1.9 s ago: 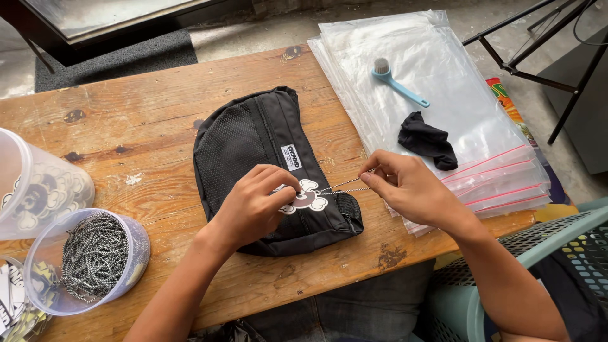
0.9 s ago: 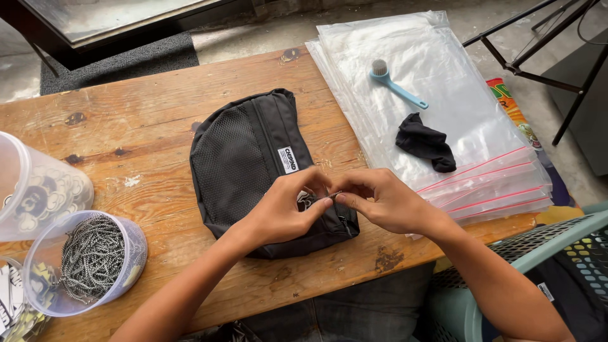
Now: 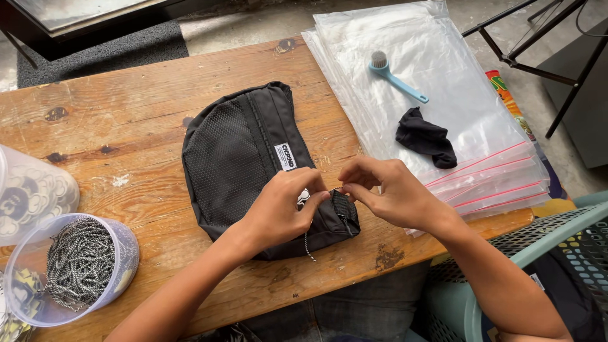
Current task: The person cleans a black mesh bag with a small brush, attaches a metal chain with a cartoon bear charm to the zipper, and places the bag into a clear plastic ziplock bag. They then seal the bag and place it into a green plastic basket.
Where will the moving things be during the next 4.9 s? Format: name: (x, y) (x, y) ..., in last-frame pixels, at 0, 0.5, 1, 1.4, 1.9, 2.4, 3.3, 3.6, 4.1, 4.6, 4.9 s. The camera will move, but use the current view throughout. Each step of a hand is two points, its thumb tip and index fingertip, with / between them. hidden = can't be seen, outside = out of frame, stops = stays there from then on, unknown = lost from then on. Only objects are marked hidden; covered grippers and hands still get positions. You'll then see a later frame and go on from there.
cartoon charm on ball chain: (303, 198) (300, 199) (271, 194) (273, 195) (270, 188) (271, 188) (270, 188) (271, 190) (271, 191) (306, 191) (279, 187)
left hand: (327, 194)/(321, 199) (330, 194)/(326, 198) (333, 190)/(333, 191) (333, 193)/(332, 193) (330, 195)/(333, 192) (335, 191)/(335, 192) (335, 196)/(337, 197) (336, 200)/(338, 202) (336, 201)/(338, 205) (324, 194)/(336, 190) (314, 229)/(326, 219)
right hand: (348, 187)/(341, 181) (345, 187)/(342, 190) (344, 205)/(344, 202) (346, 225)/(349, 216) (352, 201)/(347, 200) (350, 196)/(346, 196) (349, 195)/(345, 194) (349, 200)/(349, 195) (346, 201)/(346, 205) (345, 198)/(348, 196) (343, 191)/(341, 186)

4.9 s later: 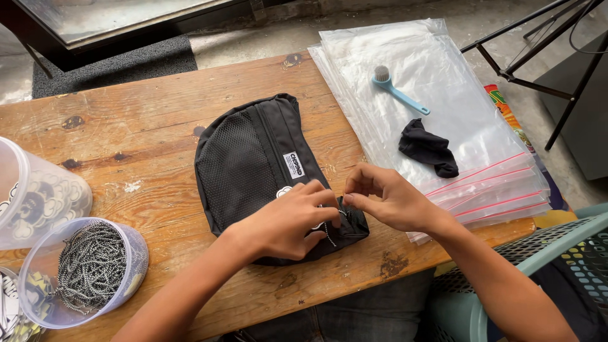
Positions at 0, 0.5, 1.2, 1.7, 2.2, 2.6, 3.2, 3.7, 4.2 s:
cartoon charm on ball chain: (286, 194) (312, 211) (315, 210) (317, 210) (317, 214) (317, 208) (317, 216) (317, 213) (326, 213)
left hand: (319, 235)/(332, 225) (333, 198)/(335, 196) (334, 191)/(333, 194) stops
right hand: (348, 198)/(346, 193) (346, 195)/(344, 186) (340, 184)/(336, 181) (336, 191)/(331, 184) (339, 191)/(332, 190) (339, 191)/(334, 189) (338, 193)/(341, 195) (339, 190)/(342, 190) (346, 190)/(352, 194)

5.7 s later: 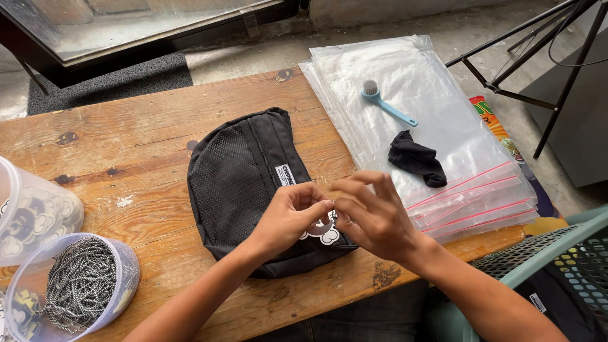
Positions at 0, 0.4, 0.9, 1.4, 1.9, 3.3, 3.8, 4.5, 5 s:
cartoon charm on ball chain: (322, 226) (330, 229) (326, 226) (326, 225) (327, 225) (327, 224) (329, 226) (323, 223) (282, 223)
left hand: (333, 207)/(336, 211) (330, 206)/(328, 212) (330, 203)/(331, 209) (337, 202)/(340, 206) (334, 200)/(336, 203) (327, 197)/(326, 200) (334, 198)/(330, 193) (326, 203)/(321, 192) (321, 283)/(320, 266)
right hand: (339, 204)/(333, 207) (340, 204)/(340, 206) (337, 202)/(338, 205) (340, 198)/(342, 204) (347, 193)/(346, 197) (345, 189)/(337, 190) (337, 195)/(332, 195) (335, 218)/(334, 197) (295, 224)/(290, 200)

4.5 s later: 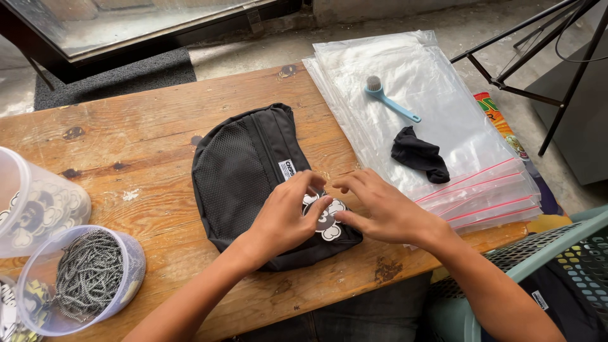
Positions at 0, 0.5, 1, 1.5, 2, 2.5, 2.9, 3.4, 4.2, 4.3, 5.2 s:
black mesh bag: (265, 187) (255, 191) (247, 195) (238, 201) (268, 203) (562, 288) outside outside outside stops
cartoon charm on ball chain: (325, 218) (287, 216) (275, 211) (246, 216) (237, 215) (467, 243) outside outside outside stops
black cloth: (419, 154) (419, 154) (419, 154) (419, 154) (419, 154) (419, 154) (419, 154) (419, 154) (396, 148) (395, 147) (397, 125)
clear ziplock bag: (420, 114) (420, 114) (420, 114) (420, 114) (420, 114) (420, 114) (420, 114) (420, 114) (420, 114) (401, 124) (396, 133)
small blue brush: (389, 100) (389, 100) (389, 100) (389, 100) (389, 100) (389, 100) (389, 100) (389, 100) (389, 100) (389, 100) (378, 113)
left hand: (328, 197)/(324, 186) (324, 276)/(322, 259) (321, 285)/(315, 245) (265, 290)/(261, 277) (200, 252)/(193, 257) (413, 243)/(406, 244) outside (545, 341)/(538, 332) (392, 202)/(401, 202) (392, 203)/(404, 203) (361, 204)/(361, 210)
right hand: (337, 213)/(337, 192) (298, 218)/(292, 195) (280, 206)/(273, 189) (268, 131)/(263, 104) (323, 150)/(338, 152) outside outside outside (399, 159)/(402, 137) (399, 160)/(400, 141) (398, 131)/(409, 126)

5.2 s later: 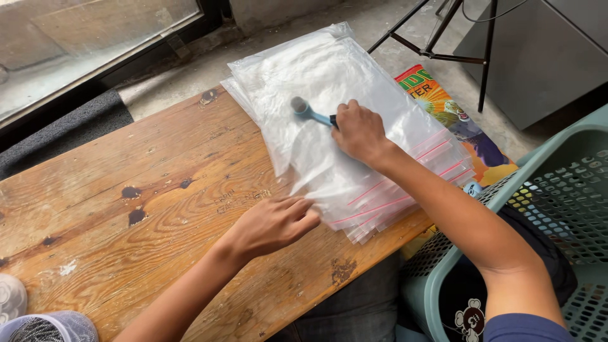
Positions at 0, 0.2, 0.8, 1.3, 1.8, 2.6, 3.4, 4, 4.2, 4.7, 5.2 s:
black cloth: (334, 121) (364, 112) (230, 198) (176, 237) (194, 272) (144, 131) (198, 118) (205, 227) (241, 138) (248, 229) (191, 253)
clear ziplock bag: (328, 133) (303, 151) (196, 207) (231, 193) (231, 197) (228, 204) (227, 204) (223, 204) (224, 203) (217, 204) (223, 200)
small blue brush: (313, 114) (346, 103) (348, 110) stops
left hand: (307, 211)/(308, 217) (266, 240)/(265, 244) (193, 308)/(198, 299) (174, 250)/(167, 220) (185, 284)/(166, 221) (226, 292)/(145, 236) (219, 301)/(183, 234) (219, 290)/(181, 241) (218, 291)/(182, 243) (220, 297)/(199, 254) (164, 261)/(172, 233)
right hand: (336, 127)/(345, 120) (362, 118)/(374, 110) (241, 214)/(230, 194) (193, 249)/(174, 245) (211, 275)/(191, 275) (146, 127)/(144, 123) (205, 119)/(203, 115) (218, 230)/(216, 228) (253, 143)/(245, 139) (263, 235)/(257, 230) (204, 259)/(198, 252)

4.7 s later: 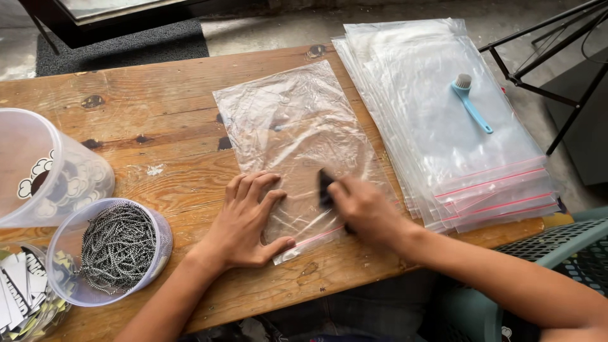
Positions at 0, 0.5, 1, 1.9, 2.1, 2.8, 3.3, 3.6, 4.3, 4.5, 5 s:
black cloth: (326, 189) (272, 194) (335, 206) (438, 131) (362, 172) (276, 187) (284, 209) (279, 288) (220, 118) (233, 86) (277, 166)
clear ziplock bag: (299, 157) (301, 159) (301, 161) (314, 141) (315, 175) (302, 165) (310, 170) (311, 167) (306, 172) stops
left hand: (291, 243)/(283, 196) (253, 192)/(264, 169) (263, 229)/(285, 200) (233, 120)/(246, 124) (247, 133)/(232, 124) (267, 194)/(280, 161) (272, 186)/(280, 159) (269, 186)/(273, 158) (287, 259)/(248, 160) (289, 253)/(251, 159) (289, 243)/(273, 186)
right hand: (339, 199)/(334, 193) (282, 203)/(279, 195) (350, 203)/(341, 200) (456, 115)/(448, 112) (379, 169)/(369, 161) (281, 200)/(269, 188) (298, 207)/(287, 203) (296, 303)/(285, 302) (226, 121)/(223, 114) (238, 91)/(237, 84) (279, 172)/(278, 168)

